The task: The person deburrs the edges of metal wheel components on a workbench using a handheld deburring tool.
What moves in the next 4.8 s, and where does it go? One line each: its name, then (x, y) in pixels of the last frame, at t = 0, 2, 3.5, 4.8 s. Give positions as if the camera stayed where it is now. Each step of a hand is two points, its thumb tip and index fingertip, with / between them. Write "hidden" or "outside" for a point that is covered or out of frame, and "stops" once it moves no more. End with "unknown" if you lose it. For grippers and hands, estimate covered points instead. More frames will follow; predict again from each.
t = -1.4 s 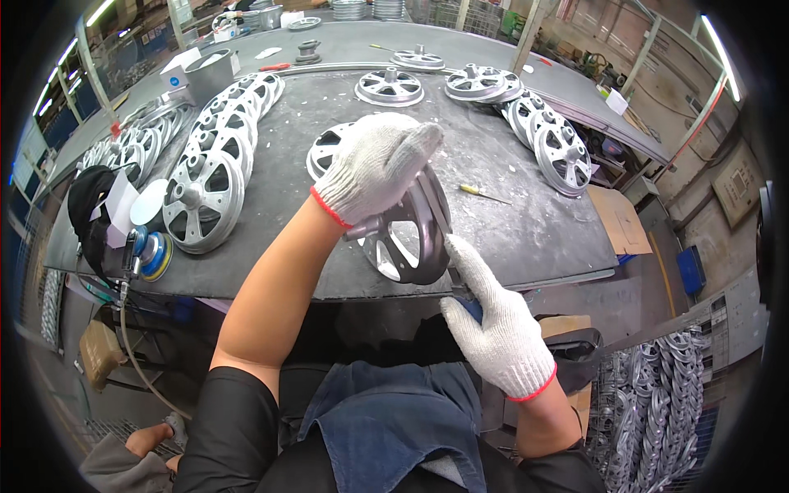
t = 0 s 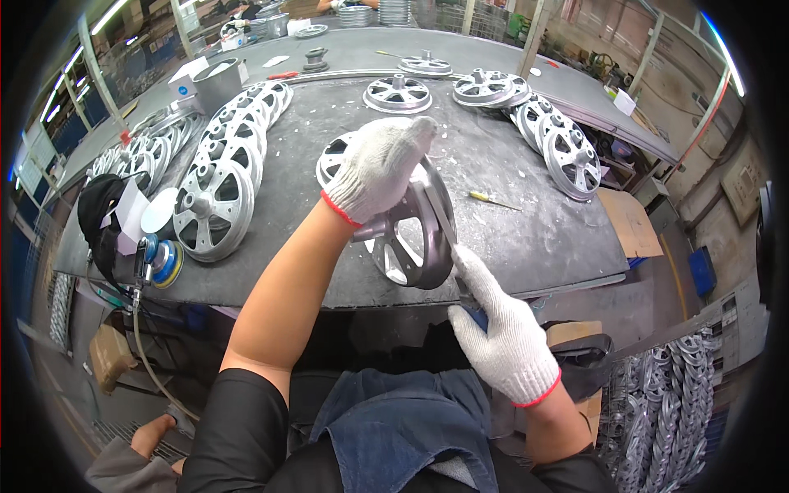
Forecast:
spoked metal wheel: (409, 224) (397, 232) (429, 248) (428, 248)
blue-handled pneumatic deburring file: (464, 281) (463, 323) (487, 306) (484, 317)
left hand: (422, 143)/(417, 147) (373, 122)/(384, 162) (452, 174)/(459, 158) (446, 170)/(443, 164)
right hand: (454, 313)/(457, 251) (438, 380)/(456, 306) (479, 341)/(482, 275) (475, 345)/(481, 282)

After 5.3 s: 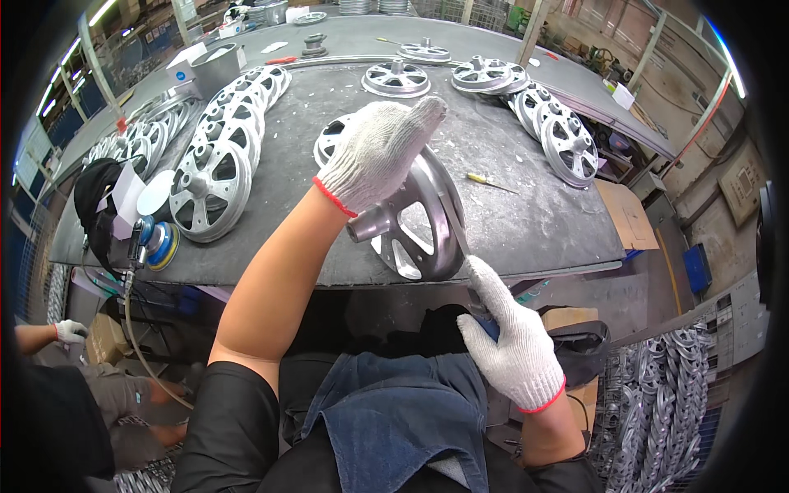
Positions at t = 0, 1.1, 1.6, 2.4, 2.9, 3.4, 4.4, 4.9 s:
spoked metal wheel: (413, 214) (374, 199) (360, 190) (390, 221) (396, 230) (401, 231) (409, 229) (410, 226)
blue-handled pneumatic deburring file: (475, 291) (483, 296) (475, 302) (450, 294) (459, 301) (456, 300) (472, 291) (474, 286)
left hand: (434, 120)/(414, 146) (324, 85)/(345, 128) (349, 107)/(348, 127) (401, 145)/(395, 161) (410, 173)/(407, 170) (411, 178)/(412, 173) (430, 153)/(427, 159) (425, 162)/(429, 162)
right hand: (465, 321)/(470, 256) (467, 320)/(495, 279) (449, 342)/(463, 318) (435, 335)/(460, 289) (443, 338)/(469, 308) (441, 337)/(466, 308) (456, 328)/(479, 314) (460, 322)/(481, 308)

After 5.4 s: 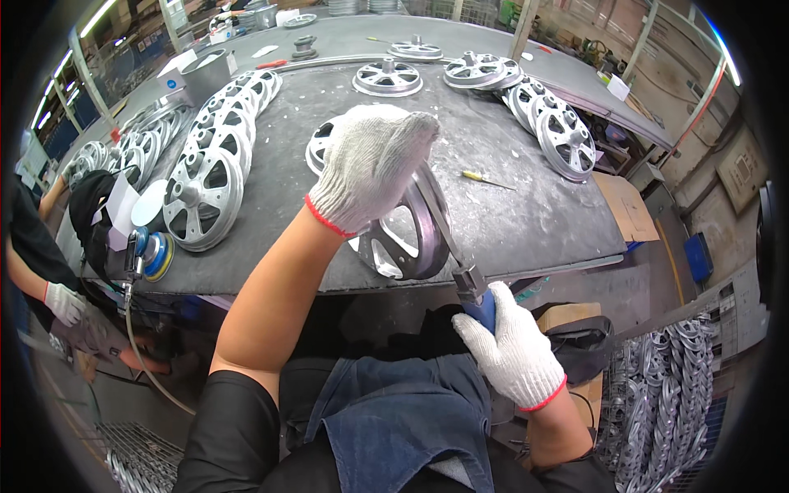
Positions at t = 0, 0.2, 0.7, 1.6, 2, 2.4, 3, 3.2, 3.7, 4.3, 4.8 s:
spoked metal wheel: (404, 222) (407, 224) (407, 228) (403, 225) (381, 211) (387, 221) stops
blue-handled pneumatic deburring file: (469, 282) (472, 285) (470, 281) (465, 285) (453, 292) (453, 294) (454, 290) (455, 291) (454, 286) (455, 290) (455, 294)
left hand: (416, 156)/(424, 140) (421, 148)/(423, 153) (411, 162)/(420, 162) (429, 138)/(410, 159) (364, 101)/(383, 155) (386, 133)/(387, 163) (389, 131)/(390, 163) (388, 129)/(391, 163) (396, 133)/(387, 162) (390, 129)/(389, 162) (385, 128)/(386, 162)
right hand: (456, 320)/(479, 306) (460, 320)/(484, 303) (458, 321)/(482, 305) (454, 325)/(478, 303) (441, 351)/(456, 288) (446, 343)/(446, 293) (450, 344)/(449, 288) (448, 345)/(447, 289) (451, 340)/(450, 284) (449, 344)/(447, 290) (447, 344)/(448, 293)

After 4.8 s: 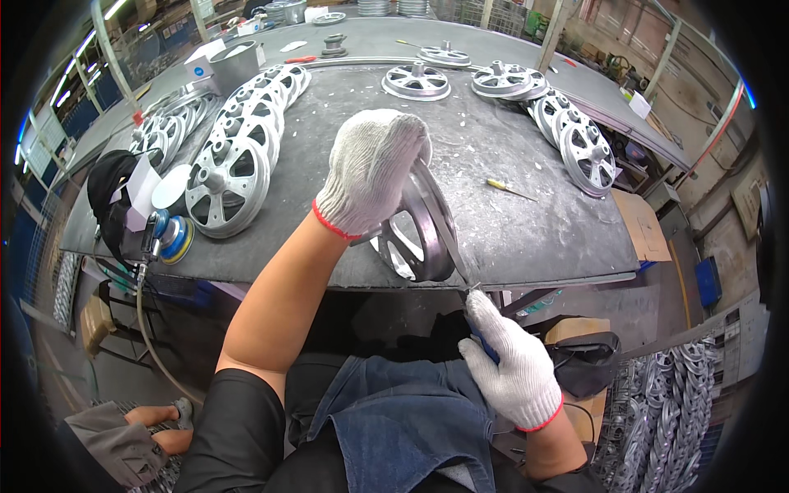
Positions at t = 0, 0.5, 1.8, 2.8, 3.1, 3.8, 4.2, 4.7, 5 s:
spoked metal wheel: (415, 222) (407, 215) (410, 233) (419, 233) (421, 232) (420, 239) (420, 245) (417, 236) (420, 244)
blue-handled pneumatic deburring file: (473, 297) (482, 313) (477, 313) (486, 311) stops
left hand: (419, 131)/(415, 164) (345, 80)/(380, 148) (415, 156)/(426, 135) (404, 166)/(428, 131) (405, 168)/(429, 130) (408, 172)/(428, 147) (411, 180)/(429, 157) (413, 171)/(425, 149) (415, 183)/(432, 154)
right hand: (462, 346)/(467, 296) (464, 409)/(482, 308) (468, 361)/(482, 306) (472, 362)/(486, 303) stops

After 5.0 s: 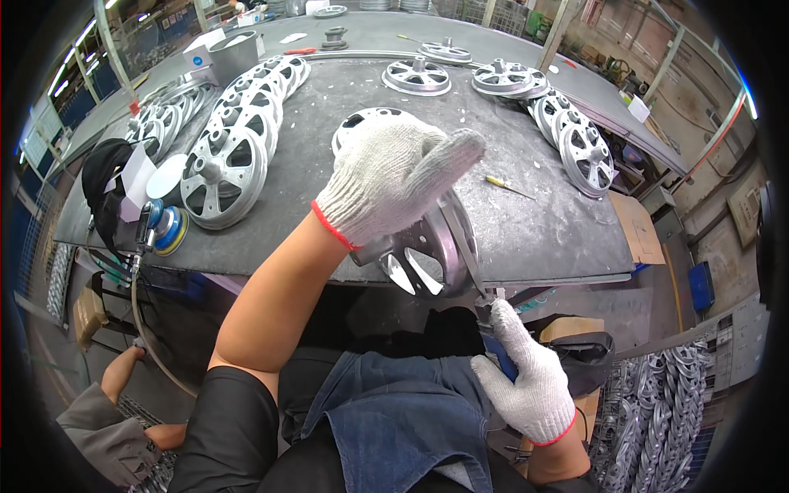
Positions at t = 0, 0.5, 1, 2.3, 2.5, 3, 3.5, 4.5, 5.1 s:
spoked metal wheel: (422, 239) (426, 236) (422, 230) (428, 240) (423, 232) (415, 225) (419, 231) (416, 227) (403, 207)
left hand: (418, 178)/(437, 149) (411, 174)/(438, 144) (416, 161)/(444, 134) (423, 176)/(442, 155) (427, 163)/(442, 142) (426, 145)/(431, 136) (413, 164)/(434, 140) (414, 161)/(431, 142) (334, 85)/(375, 137)
right hand: (476, 362)/(488, 304) (480, 361)/(493, 300) (478, 365)/(491, 304) (474, 360)/(491, 296) (471, 360)/(487, 298) (461, 374)/(485, 311) (475, 360)/(488, 307) (471, 371)/(487, 296) (457, 382)/(484, 315)

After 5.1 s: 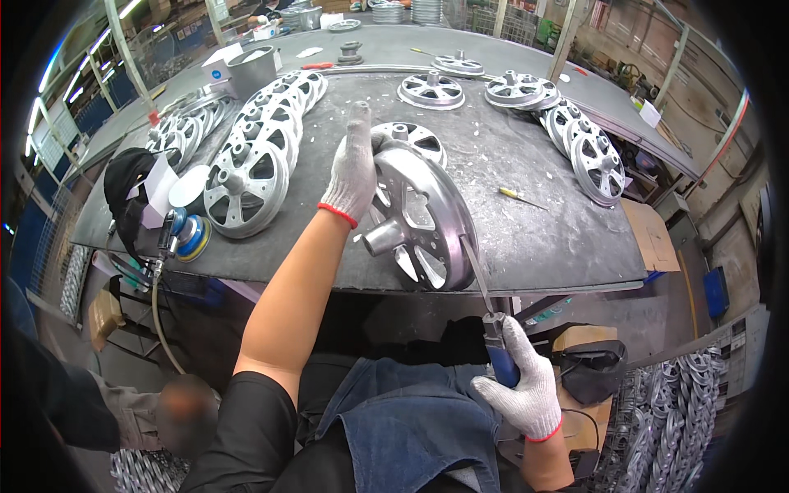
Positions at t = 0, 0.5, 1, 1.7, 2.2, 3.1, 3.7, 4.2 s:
spoked metal wheel: (419, 218) (415, 224) (436, 246) (440, 249) (437, 247) (442, 252) stops
left hand: (351, 102)/(392, 151) (423, 130)/(408, 159) (430, 190)/(449, 172) (433, 193)/(456, 173) (429, 190)/(455, 167) (442, 200)/(461, 185) (437, 210)/(464, 186) (495, 198)/(458, 197)
right hand: (470, 387)/(497, 322) (466, 381)/(489, 318) (485, 367)/(499, 317) (484, 369)/(501, 314) (483, 368)/(502, 314) (488, 363)/(503, 310) stops

